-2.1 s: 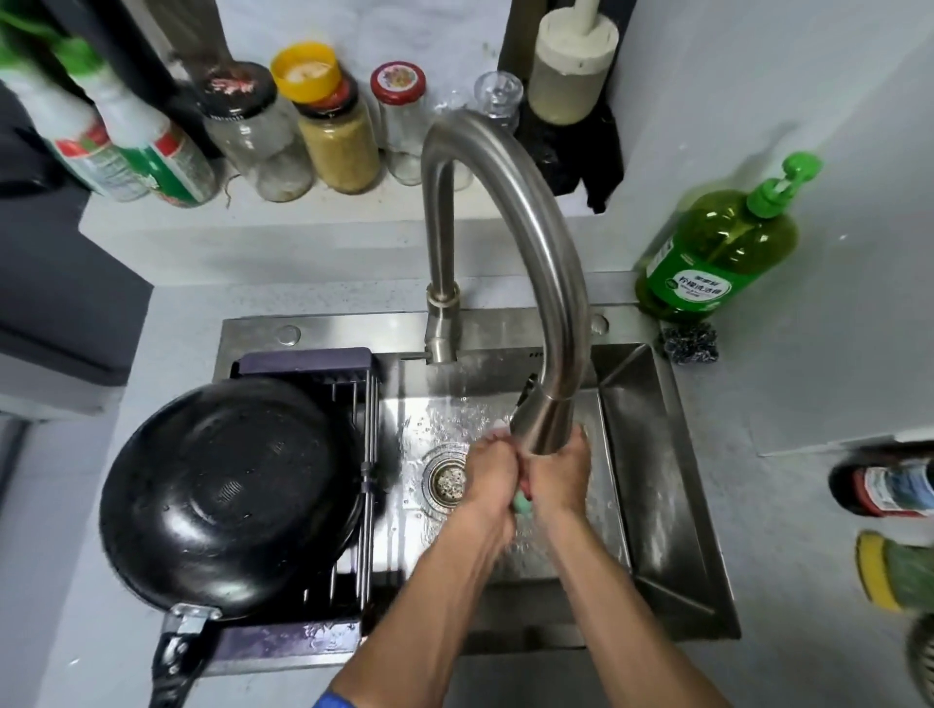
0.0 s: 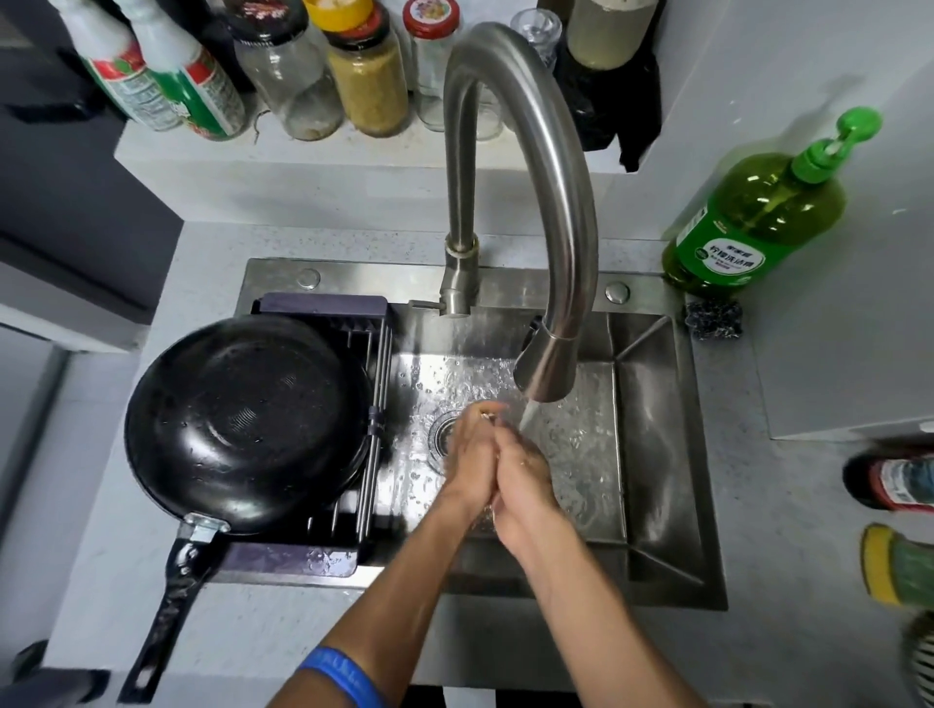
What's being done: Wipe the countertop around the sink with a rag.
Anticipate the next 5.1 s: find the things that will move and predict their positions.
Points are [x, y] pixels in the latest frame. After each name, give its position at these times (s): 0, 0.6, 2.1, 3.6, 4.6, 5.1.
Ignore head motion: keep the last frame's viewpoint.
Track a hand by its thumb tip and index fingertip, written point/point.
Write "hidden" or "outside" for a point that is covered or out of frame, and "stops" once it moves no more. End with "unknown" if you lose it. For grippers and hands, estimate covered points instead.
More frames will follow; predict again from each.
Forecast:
green and pink rag: hidden [437, 457] [774, 678] [697, 637] [277, 616] [145, 632]
black frying pan: [248, 423] [248, 423] [248, 423] [248, 423] [244, 422] [225, 426]
left hand: [490, 421]/[505, 410] [423, 433]/[459, 462] [706, 686]/[695, 693] [464, 646]/[478, 653] [163, 636]/[147, 639] [143, 643]/[124, 648]
right hand: [484, 460]/[492, 444] [430, 409]/[416, 439] [804, 643]/[813, 656] [644, 631]/[656, 575] [269, 646]/[281, 585] [157, 617]/[183, 585]

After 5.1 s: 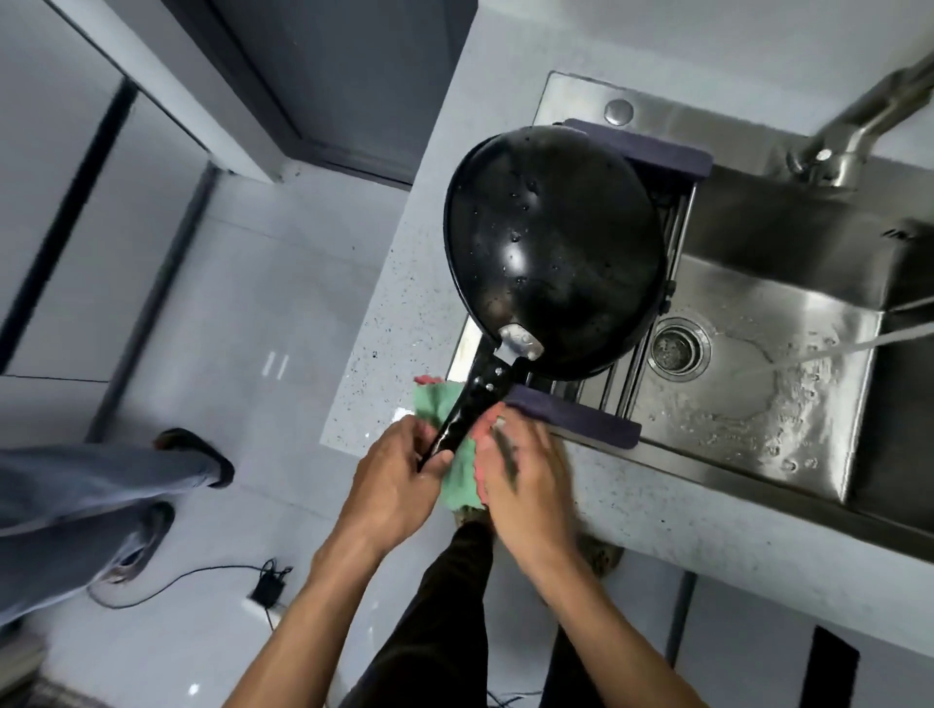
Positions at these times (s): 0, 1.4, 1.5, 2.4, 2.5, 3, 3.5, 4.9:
green and pink rag: [455, 438] [413, 249] [426, 204] [551, 59] [579, 75] [645, 86] [712, 113] outside
curved steel faucet spout: [890, 99] [890, 99] [890, 99] [890, 99] [890, 99] [890, 99] [890, 99] outside
left hand: [446, 449]/[433, 448] [428, 257]/[442, 256] [438, 224]/[450, 218] [517, 91]/[530, 93] [541, 113]/[557, 118] [567, 131]/[590, 105] [568, 122]/[594, 108] outside
right hand: [479, 427]/[483, 406] [520, 331]/[540, 373] [535, 281]/[548, 317] [570, 99]/[553, 91] [581, 103]/[578, 95] [603, 102]/[619, 52] [677, 118]/[702, 71] outside

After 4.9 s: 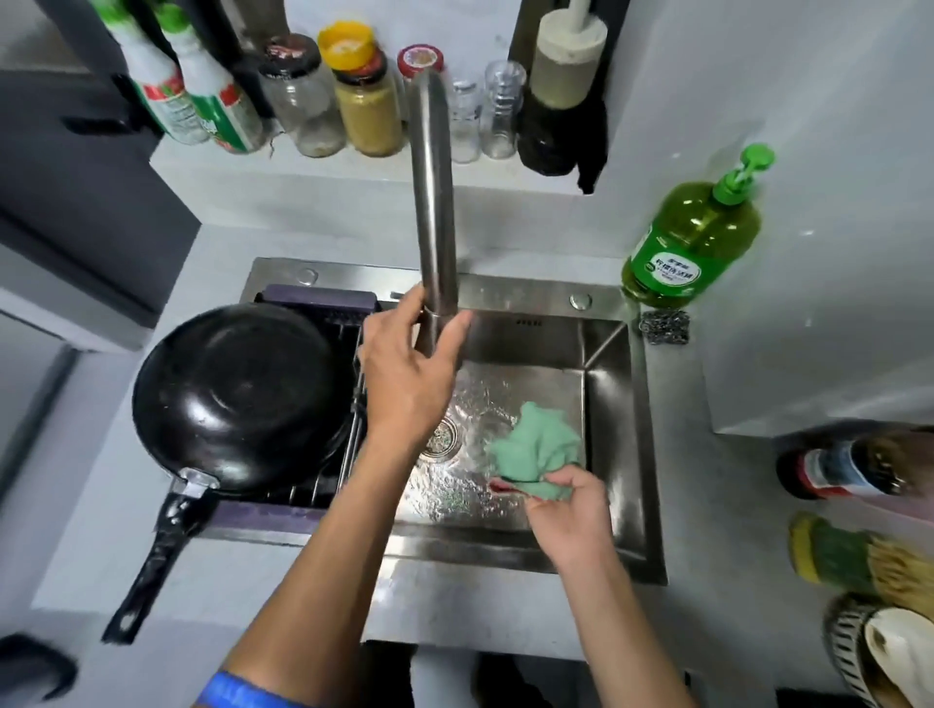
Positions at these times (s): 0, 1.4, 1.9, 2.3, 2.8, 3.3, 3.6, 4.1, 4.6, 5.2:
green and pink rag: [534, 450] [567, 276] [605, 306] [605, 306] [612, 298] [657, 294] [661, 336] [672, 337] [651, 379] [670, 401]
curved steel faucet spout: [432, 182] [454, 197] stops
green dish soap pump bottle: [690, 244] [690, 244] [701, 235] [700, 238] [627, 199] [644, 212] [686, 235] stops
steel wool scrubber: [664, 327] [664, 327] [686, 306] [709, 342] [718, 330] [718, 330] [718, 330] [692, 392] [675, 308] [677, 314]
left hand: [465, 307]/[451, 299] [504, 341]/[510, 329] [713, 210]/[706, 175] [730, 210]/[725, 176] [637, 172]/[627, 139] [665, 189]/[655, 160] [718, 206]/[706, 169] [656, 381]/[673, 359] [637, 421]/[654, 416] [569, 476]/[587, 467]
right hand: [541, 479]/[537, 440] [543, 288]/[552, 258] [629, 336]/[634, 305] [655, 387]/[666, 376] [600, 315]/[606, 289] [635, 298]/[661, 278] [646, 342]/[657, 316] [673, 436]/[678, 405] [670, 333]/[668, 311] [651, 429]/[671, 396]

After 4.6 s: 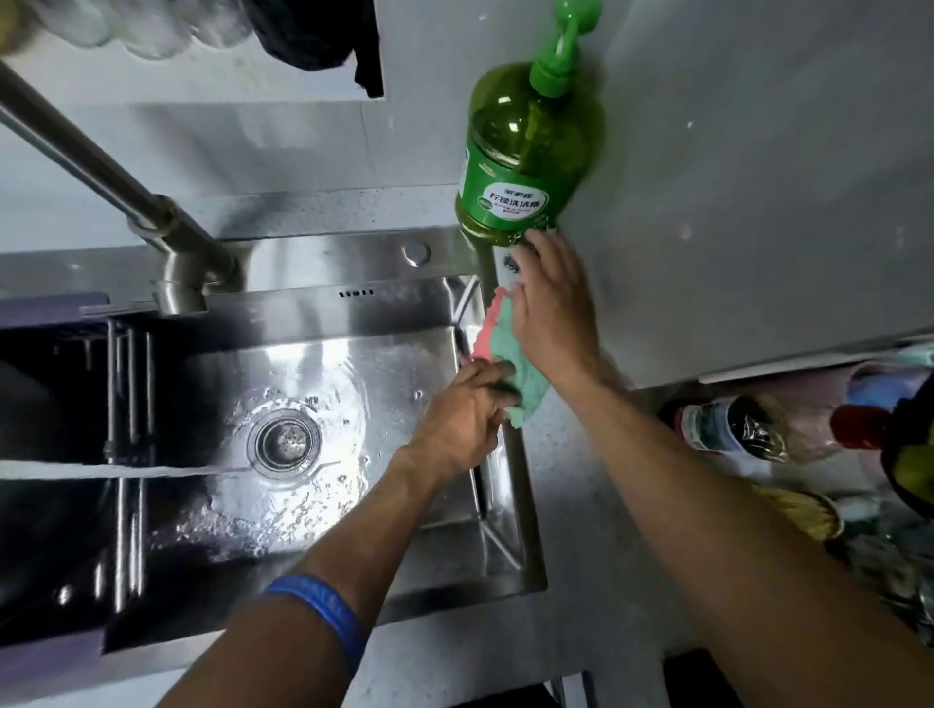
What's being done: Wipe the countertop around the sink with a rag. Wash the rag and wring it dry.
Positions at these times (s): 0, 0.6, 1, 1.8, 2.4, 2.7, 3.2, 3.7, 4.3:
green and pink rag: [508, 355] [536, 374] [570, 524] [307, 560] [227, 471] [186, 464] hidden hidden [200, 476]
curved steel faucet spout: [58, 139] [58, 139] [58, 139] outside outside stops
left hand: [497, 411]/[518, 398] [421, 501]/[442, 482] [367, 607]/[391, 590] outside [199, 497]/[197, 467] [199, 478]/[220, 447] [189, 439]/[223, 428] [225, 421]/[238, 431] [139, 464]/[186, 450]
right hand: [523, 290]/[520, 258] [518, 410]/[540, 361] [537, 548]/[579, 505] [326, 555]/[337, 522] [237, 441]/[239, 426] [199, 464]/[205, 408] [181, 423]/[210, 418] [230, 434]/[180, 444] [184, 453]/[191, 438]

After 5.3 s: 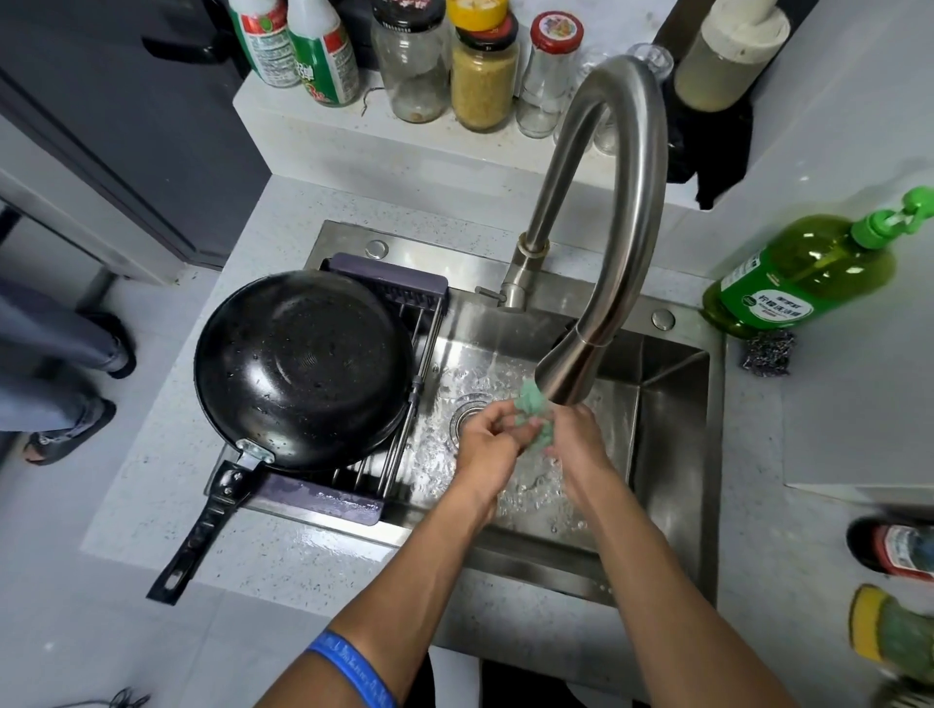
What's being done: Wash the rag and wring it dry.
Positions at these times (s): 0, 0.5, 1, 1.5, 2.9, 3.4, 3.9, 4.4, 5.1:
green and pink rag: [533, 412] [521, 419] [516, 425] [510, 436] hidden hidden [514, 421] [519, 403] [568, 444]
left hand: [531, 422]/[534, 421] [516, 405]/[517, 410] [508, 377]/[511, 385] [480, 410]/[482, 402] [534, 410]/[553, 404] [571, 398]/[568, 412] [471, 391]/[521, 399] [499, 390]/[527, 396] [573, 395]/[548, 386]
right hand: [547, 400]/[530, 401] [517, 445]/[520, 426] [510, 450]/[515, 457] [526, 414]/[528, 406] [530, 402]/[516, 405] [567, 389]/[530, 392] [506, 382]/[508, 381] [511, 387]/[515, 387] [579, 417]/[554, 422]

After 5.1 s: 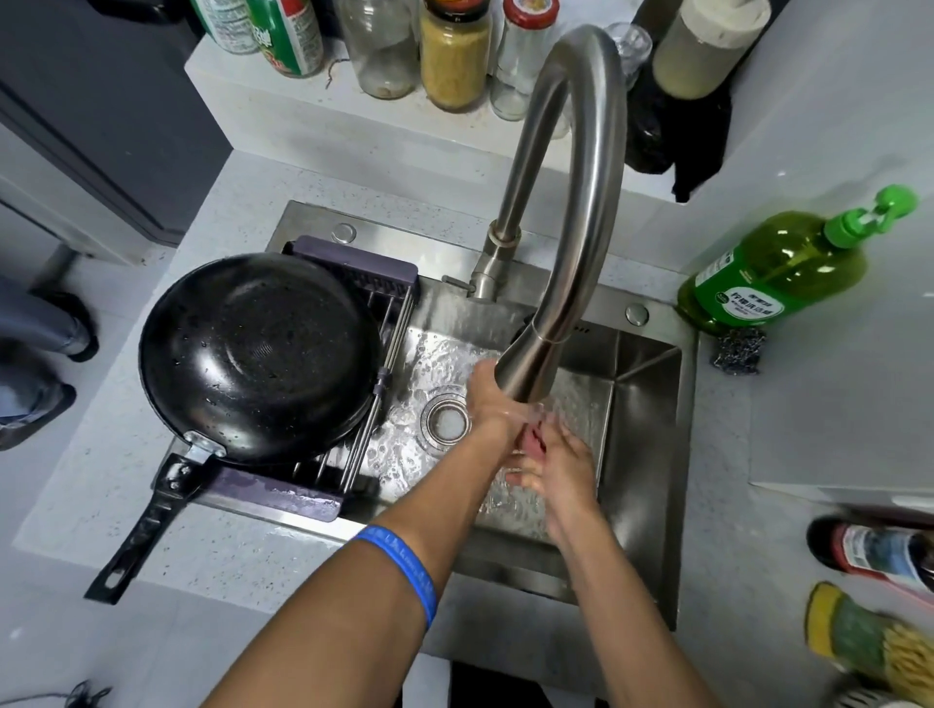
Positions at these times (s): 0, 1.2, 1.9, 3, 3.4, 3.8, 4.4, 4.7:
green and pink rag: [533, 441] [483, 402] [475, 419] [489, 384] [489, 406] [488, 428] hidden hidden
left hand: [540, 391]/[515, 381] [481, 399]/[483, 388] [445, 423]/[453, 393] [490, 407]/[504, 402] [496, 406]/[511, 412] [475, 382]/[507, 399] [505, 392]/[523, 406] [490, 388]/[503, 383]
right hand: [545, 413]/[521, 418] [516, 414]/[509, 397] [524, 408]/[534, 384] [484, 385]/[499, 389] [500, 398]/[489, 403] [473, 386]/[474, 397] [500, 396]/[479, 402] [487, 392]/[478, 393]

